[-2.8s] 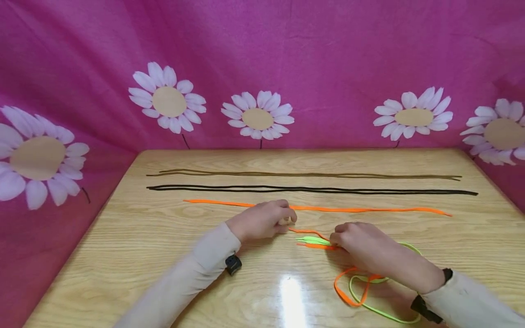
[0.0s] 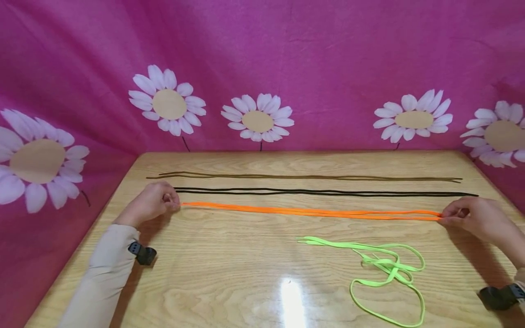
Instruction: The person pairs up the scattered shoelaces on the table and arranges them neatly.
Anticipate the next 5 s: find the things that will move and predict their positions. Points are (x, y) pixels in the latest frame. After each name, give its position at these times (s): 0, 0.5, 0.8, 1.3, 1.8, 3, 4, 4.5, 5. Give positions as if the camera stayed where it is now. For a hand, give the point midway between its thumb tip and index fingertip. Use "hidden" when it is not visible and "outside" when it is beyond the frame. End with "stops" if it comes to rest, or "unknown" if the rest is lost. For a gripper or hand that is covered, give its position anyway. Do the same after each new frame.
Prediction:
neon green shoelace: (392, 266) (392, 266) (392, 266) (392, 266) (392, 266) (390, 264) (371, 239) (324, 231) (311, 228)
left hand: (185, 204) (194, 205) (196, 206) (193, 205) (194, 203) (310, 240) (245, 222) (191, 218) (178, 220)
right hand: (437, 217) (428, 212) (429, 213) (427, 208) (428, 209) (383, 253) (435, 248) unknown

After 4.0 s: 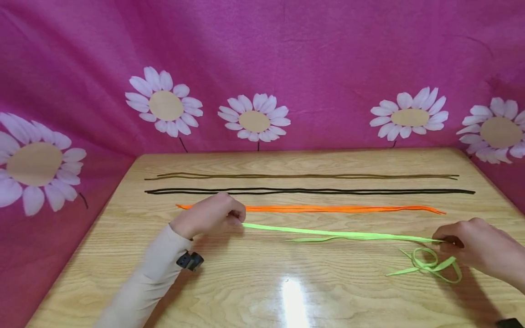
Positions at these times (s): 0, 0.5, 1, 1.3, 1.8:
neon green shoelace: (365, 236) (321, 228) (310, 226) stops
left hand: (243, 222) (189, 219) (176, 221) (181, 220) (186, 220)

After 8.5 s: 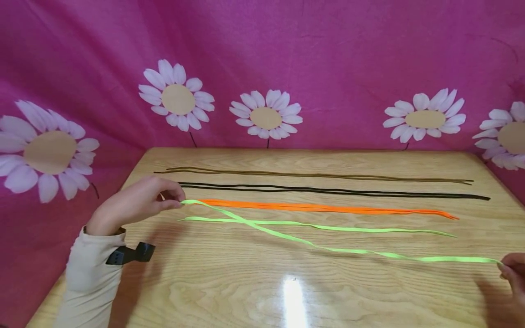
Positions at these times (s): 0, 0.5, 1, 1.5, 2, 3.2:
neon green shoelace: (328, 249) (328, 232) (329, 228) (325, 227) (321, 226) hidden
left hand: (190, 206) (179, 210) (185, 211) (191, 207) (193, 211) unknown

